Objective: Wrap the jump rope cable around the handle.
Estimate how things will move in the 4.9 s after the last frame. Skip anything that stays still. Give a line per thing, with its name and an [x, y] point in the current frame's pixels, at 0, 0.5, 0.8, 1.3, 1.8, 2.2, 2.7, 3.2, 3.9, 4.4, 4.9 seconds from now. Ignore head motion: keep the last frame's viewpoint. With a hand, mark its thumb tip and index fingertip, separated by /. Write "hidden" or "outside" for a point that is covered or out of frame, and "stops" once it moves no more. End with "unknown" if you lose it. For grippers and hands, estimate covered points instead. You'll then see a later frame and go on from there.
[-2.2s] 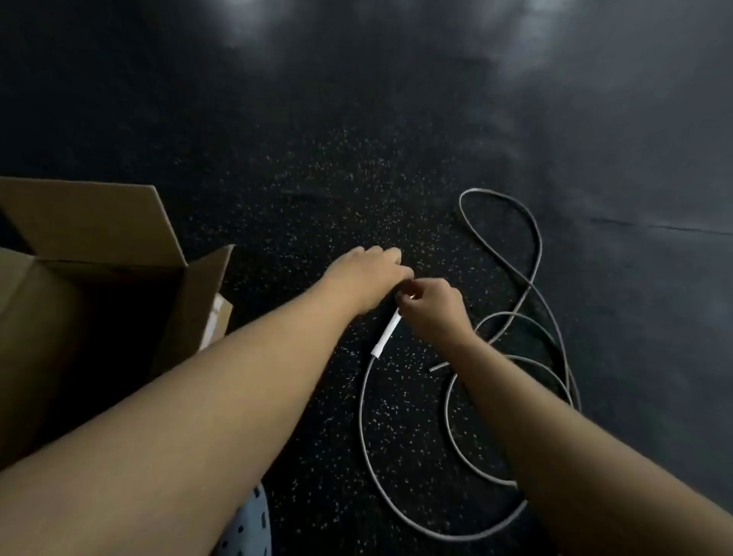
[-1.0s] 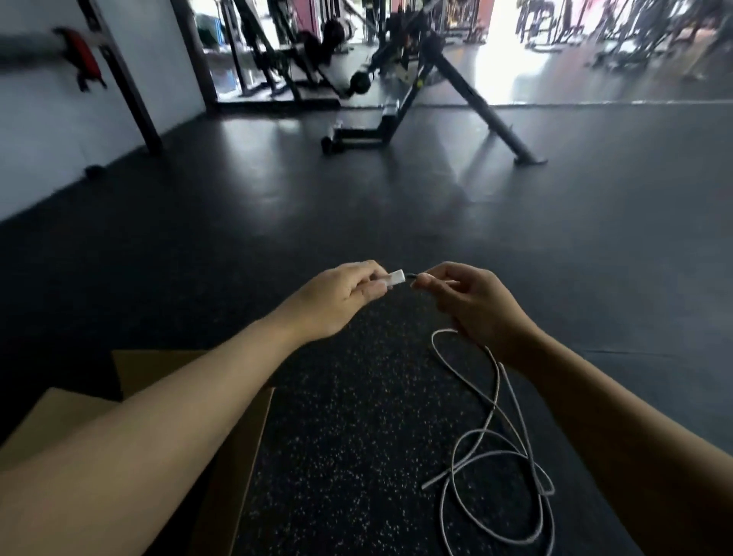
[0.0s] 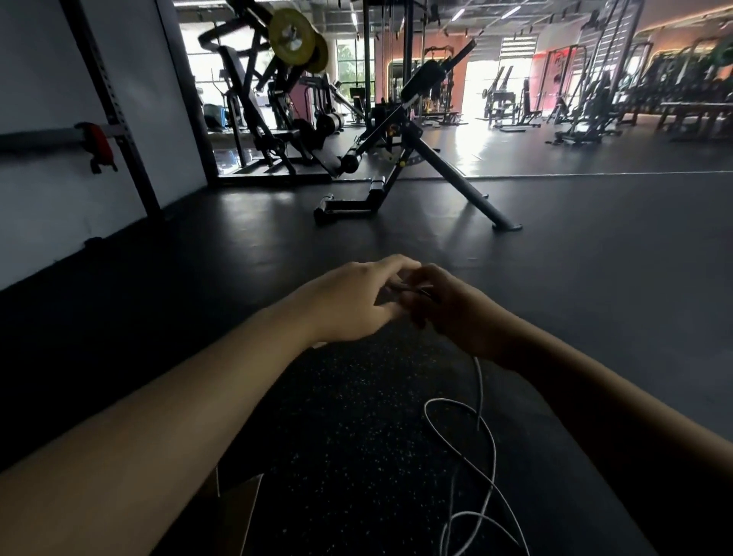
gray jump rope with white handle: [401, 289] [384, 335] [392, 233] [394, 200] [398, 191] [401, 230] [396, 215] [379, 213] [409, 246] [423, 245] [434, 246]
left hand: [409, 311]/[424, 270] [407, 254]/[422, 273] [330, 189]/[348, 190] [330, 200]/[340, 201] [391, 165]/[404, 140] [437, 170]/[399, 218] [322, 134]/[350, 151] [329, 196]/[338, 200] [444, 200]/[438, 160] [441, 192]/[452, 129] [444, 168]/[437, 141]
right hand: [402, 293]/[405, 296] [454, 244]/[447, 271] [453, 249]/[415, 281] [458, 186]/[434, 219] [415, 182]/[432, 222] [434, 207]/[434, 223] [459, 189]/[422, 206] [431, 183]/[424, 212] [425, 163]/[429, 156] [450, 141]/[452, 139] [453, 135]/[451, 167]

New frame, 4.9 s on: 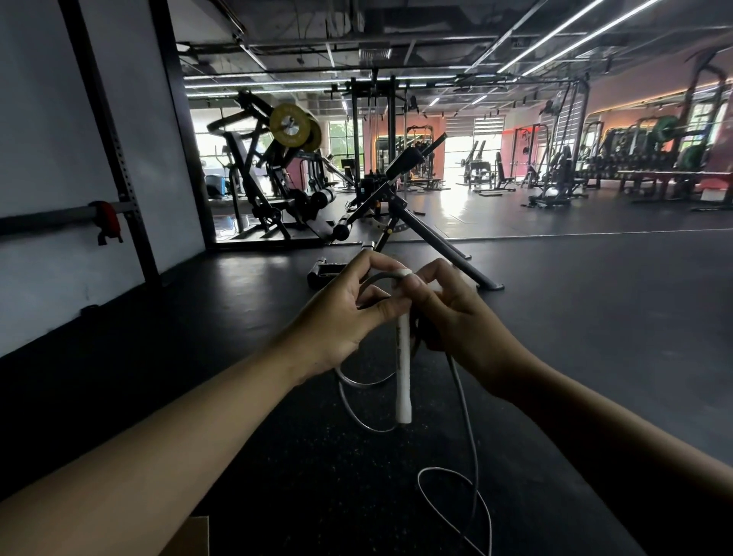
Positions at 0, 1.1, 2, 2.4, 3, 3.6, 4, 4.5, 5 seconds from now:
gray jump rope with white handle: [402, 350] [366, 279] [386, 330] [359, 268] [367, 250] [355, 315] [373, 329] [369, 286] [350, 218]
left hand: [406, 295]/[402, 273] [323, 281]/[325, 278] [405, 265]/[397, 295] [329, 202]/[347, 231] [340, 223]/[354, 238] [399, 308]/[406, 231] [408, 288]/[420, 251] [374, 226]/[367, 202] [312, 180]/[306, 193]
right hand: [410, 276]/[412, 290] [417, 255]/[396, 279] [418, 265]/[414, 275] [464, 253]/[440, 293] [405, 252]/[399, 267] [392, 274]/[398, 277] [393, 249]/[406, 234] [446, 234]/[448, 306] [413, 222]/[379, 243]

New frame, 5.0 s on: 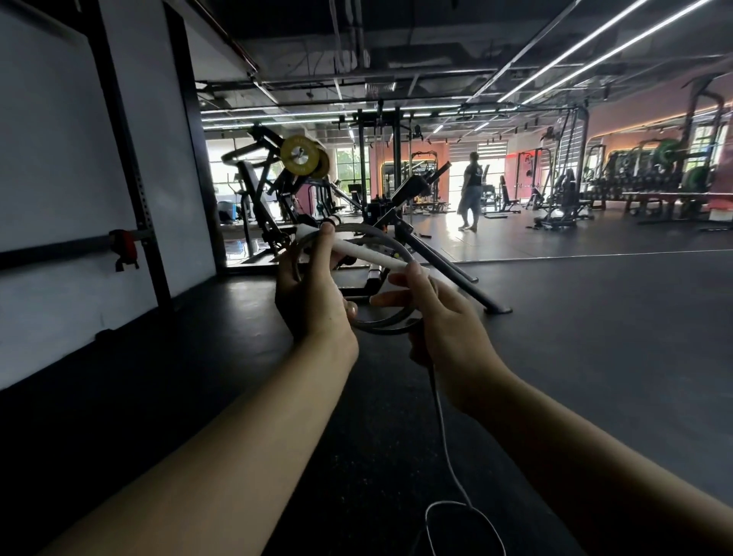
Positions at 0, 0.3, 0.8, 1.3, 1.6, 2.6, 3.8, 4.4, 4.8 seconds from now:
gray jump rope with white handle: [362, 261] [364, 280] [359, 331] [372, 353] [364, 283] [369, 294] [387, 350] [374, 253] [374, 266]
left hand: [328, 229]/[322, 239] [318, 259]/[318, 264] [414, 261]/[403, 302] [404, 275]/[397, 310] [328, 205]/[339, 254] [328, 247]/[315, 257] [422, 286]/[411, 289] [317, 207]/[336, 244] [324, 233]/[327, 246]
right hand: [418, 265]/[388, 283] [416, 270]/[398, 296] [392, 288]/[395, 295] [422, 298]/[421, 300] [452, 276]/[436, 314] [405, 286]/[406, 300] [399, 307]/[406, 265] [424, 246]/[394, 274] [422, 241]/[413, 275]

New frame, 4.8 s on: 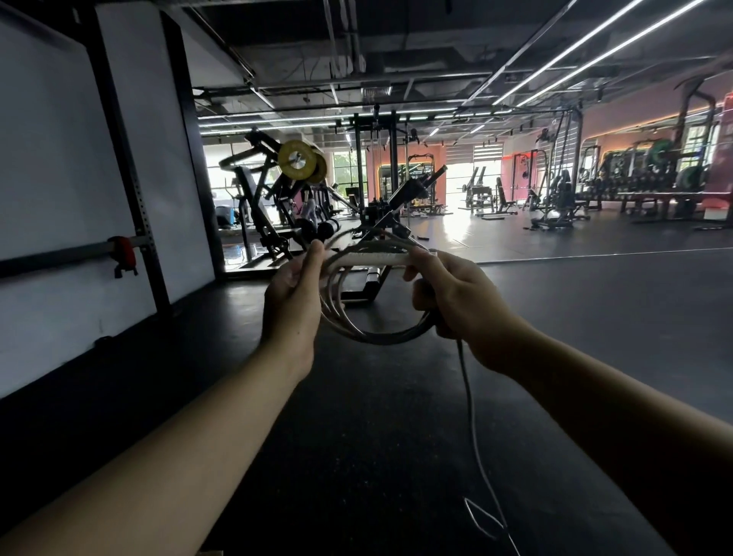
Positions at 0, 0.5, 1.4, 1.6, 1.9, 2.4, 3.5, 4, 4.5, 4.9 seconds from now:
gray jump rope with white handle: [371, 273] [368, 323] [377, 255] [373, 240] [363, 248] [347, 319] [391, 342] [380, 254] [369, 260] [369, 306]
left hand: [322, 241]/[325, 253] [434, 254]/[409, 293] [322, 200]/[345, 234] [316, 209]/[348, 236] [328, 226]/[352, 247] [399, 294]/[403, 228] [415, 300]/[413, 285] [342, 195]/[343, 225] [342, 226]/[349, 246] [384, 298]/[381, 212]
right hand: [417, 249]/[409, 281] [398, 278]/[401, 293] [434, 256]/[391, 290] [387, 256]/[375, 273] [394, 257]/[385, 267] [380, 293]/[386, 293] [390, 232]/[402, 257] [429, 226]/[400, 268] [404, 247]/[387, 279] [383, 264]/[400, 296]

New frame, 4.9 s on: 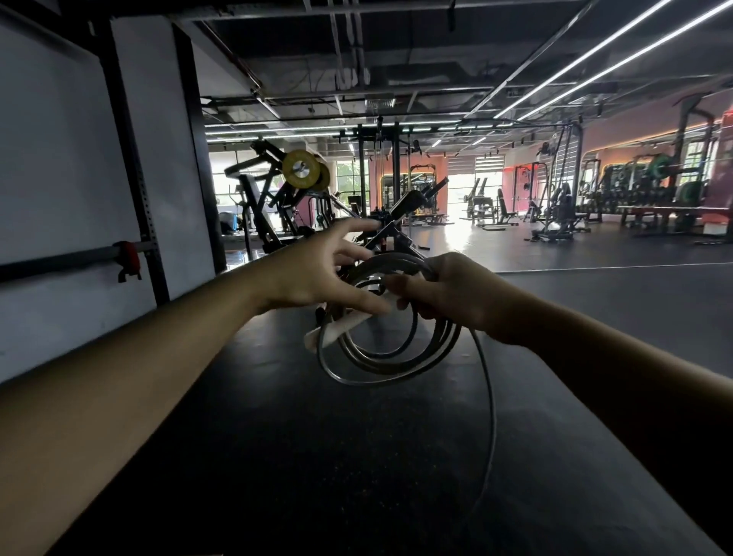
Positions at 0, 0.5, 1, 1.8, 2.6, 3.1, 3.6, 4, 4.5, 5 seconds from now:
gray jump rope with white handle: [372, 319] [381, 354] [379, 273] [369, 257] [379, 351] [384, 330] [385, 255] [375, 256] [375, 312] [380, 343]
left hand: [386, 312]/[384, 231] [419, 320]/[404, 318] [372, 220]/[361, 251] [354, 235]/[357, 247] [438, 330]/[428, 260] [407, 291]/[406, 275] [383, 182]/[370, 227] [342, 218]/[349, 235] [409, 297]/[413, 241] [428, 304]/[383, 312]
right hand: [385, 280]/[401, 309] [384, 286]/[400, 293] [431, 256]/[409, 275] [401, 271]/[400, 288] [402, 289]/[401, 269] [429, 249]/[429, 269] [425, 228]/[401, 253] [412, 228]/[399, 251] [382, 256]/[379, 257] [411, 245]/[420, 271]

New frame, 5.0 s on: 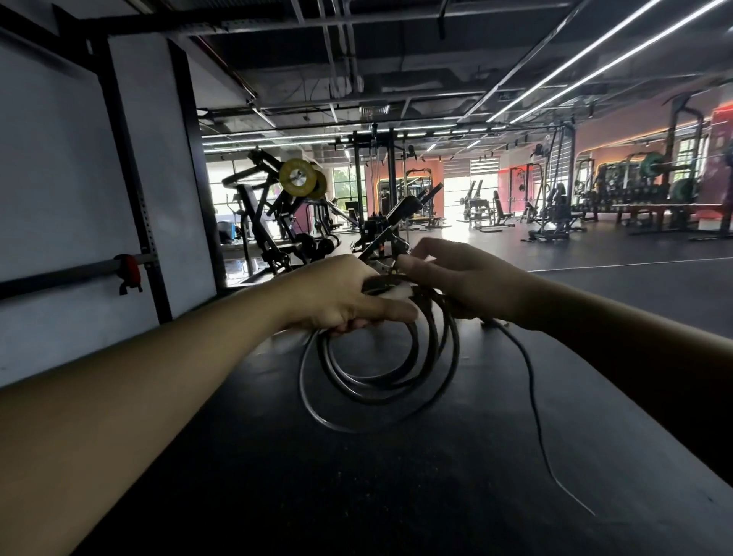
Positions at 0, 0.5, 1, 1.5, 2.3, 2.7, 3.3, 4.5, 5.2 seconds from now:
gray jump rope with white handle: [376, 350] [379, 248] [371, 243] [362, 298] [381, 339] [382, 336] [372, 265] [374, 286] [390, 342]
left hand: [418, 313]/[378, 320] [354, 199]/[351, 228] [347, 219]/[360, 247] [395, 272]/[397, 190] [417, 304]/[417, 267] [404, 286]/[401, 270] [339, 211]/[353, 224] [335, 254]/[334, 247] [422, 317]/[392, 310]
right hand: [401, 259]/[411, 281] [412, 248]/[379, 279] [390, 260]/[378, 287] [400, 282]/[412, 293] [390, 272]/[403, 253] [386, 243]/[407, 258] [402, 243]/[389, 262] [395, 260]/[396, 270] [402, 267]/[416, 272]

